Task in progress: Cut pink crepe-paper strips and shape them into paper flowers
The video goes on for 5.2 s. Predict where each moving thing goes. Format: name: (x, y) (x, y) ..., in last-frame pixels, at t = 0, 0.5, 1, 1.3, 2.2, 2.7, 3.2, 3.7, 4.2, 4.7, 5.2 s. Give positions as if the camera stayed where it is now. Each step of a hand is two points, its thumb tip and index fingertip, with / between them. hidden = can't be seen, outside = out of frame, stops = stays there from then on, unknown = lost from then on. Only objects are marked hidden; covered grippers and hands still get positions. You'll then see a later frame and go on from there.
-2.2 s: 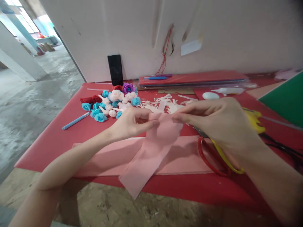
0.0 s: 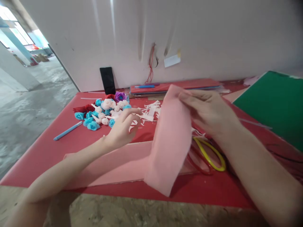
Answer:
pink crepe-paper strip: (170, 139) (161, 142) (160, 127) (159, 129) (154, 128) (157, 120) (163, 114) (161, 116) (152, 106) (154, 108) (150, 114)
left hand: (135, 124)/(142, 125) (155, 157)/(161, 160) (154, 139)/(149, 147) (154, 138)/(155, 147) (149, 133)/(152, 140) (152, 134)/(151, 142) (150, 134)/(147, 119) (151, 136)/(151, 145) (146, 130)/(144, 142) (146, 134)/(144, 145) (143, 131)/(137, 143)
right hand: (178, 94)/(178, 94) (165, 104)/(163, 101) (159, 114)/(158, 106) (160, 117)/(155, 108) (157, 120)/(162, 128) (167, 108)/(168, 116) (174, 101)/(180, 115) (172, 100)/(173, 106) (144, 139)/(143, 135) (146, 139)/(147, 144) (146, 139)/(146, 140)

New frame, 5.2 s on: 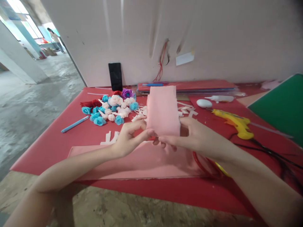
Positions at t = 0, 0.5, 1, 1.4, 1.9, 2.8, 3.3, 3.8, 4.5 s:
pink crepe-paper strip: (163, 112) (152, 118) (143, 111) (138, 122) (146, 134) (176, 136) (172, 146) (167, 140) (153, 131)
left hand: (155, 129)/(147, 141) (154, 126)/(150, 132) (144, 117)/(143, 117) (142, 113)/(147, 100) (148, 118)/(163, 118) (165, 155)/(170, 183) (157, 150)/(175, 131) (159, 132)/(151, 145) (145, 113)/(148, 124)
right hand: (158, 137)/(157, 138) (152, 151)/(153, 154) (150, 140)/(146, 143) (147, 144)/(145, 150) (147, 137)/(164, 148) (175, 111)/(177, 113) (172, 117)/(171, 118) (163, 124)/(158, 127) (165, 122)/(161, 123)

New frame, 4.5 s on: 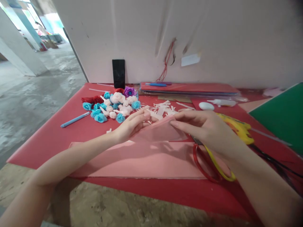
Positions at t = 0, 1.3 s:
pink crepe-paper strip: (157, 131) (141, 134)
red and yellow handled scissors: (211, 160) (201, 145)
left hand: (150, 112)/(152, 123) (129, 136)/(127, 145)
right hand: (170, 122)/(166, 123) (208, 161)/(204, 152)

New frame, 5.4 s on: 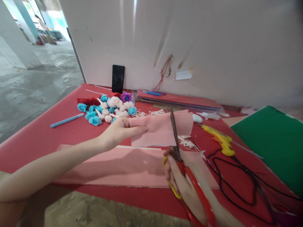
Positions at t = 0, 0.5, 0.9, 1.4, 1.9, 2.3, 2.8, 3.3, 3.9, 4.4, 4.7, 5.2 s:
pink crepe-paper strip: (160, 129) (155, 128) (155, 132) (170, 141) (167, 139) (167, 145) (168, 145) (154, 116) (152, 118) stops
red and yellow handled scissors: hidden (191, 152) (201, 138) (218, 139) (210, 141) (207, 141) (207, 141) (194, 168) stops
small pink paper offcut: hidden (146, 147) (146, 147) (146, 147) (146, 147) (146, 147) (146, 147) (146, 147) (142, 153) hidden hidden hidden
small pink paper offcut: hidden (155, 162) (155, 162) (155, 162) (155, 162) (155, 162) (155, 162) (155, 162) (155, 162) (155, 162) (150, 159) (144, 156)
left hand: (149, 129)/(129, 137) (147, 128)/(145, 137) (147, 130)/(143, 141) (151, 137)/(157, 139) (150, 137)/(152, 145) (145, 143)/(159, 145) (144, 141)/(153, 148) (130, 111)/(137, 123) stops

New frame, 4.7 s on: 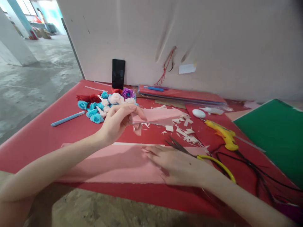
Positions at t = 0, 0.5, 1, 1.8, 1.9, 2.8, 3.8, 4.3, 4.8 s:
pink crepe-paper strip: (157, 115) (157, 116) (157, 117) (156, 143) (156, 143) (165, 170) (163, 167) (159, 147) (164, 151)
small pink paper offcut: (154, 157) (149, 154) (169, 107) stops
left hand: (136, 107)/(144, 121) (136, 106)/(144, 121) (135, 107)/(145, 121) (145, 133)/(147, 142) (144, 132)/(147, 142) (156, 151)/(150, 169) (156, 145)/(147, 158) (148, 129)/(141, 145) (155, 143)/(148, 154)
right hand: (163, 168)/(143, 155) (157, 157)/(147, 159) unknown

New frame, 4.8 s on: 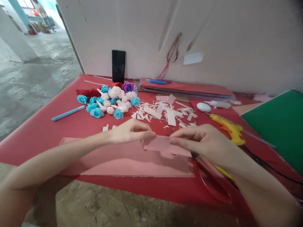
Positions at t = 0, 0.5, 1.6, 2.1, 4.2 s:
pink crepe-paper strip: (166, 145) (165, 144) (175, 133) (169, 138) (164, 134)
left hand: (157, 136)/(149, 148) (161, 140)/(151, 151) (152, 131)/(166, 131) (143, 135)/(160, 151) (151, 121)/(140, 138)
right hand: (168, 141)/(168, 145) (177, 128)/(171, 128) (192, 133)/(190, 131) (193, 141)/(189, 145) (184, 145)/(193, 158)

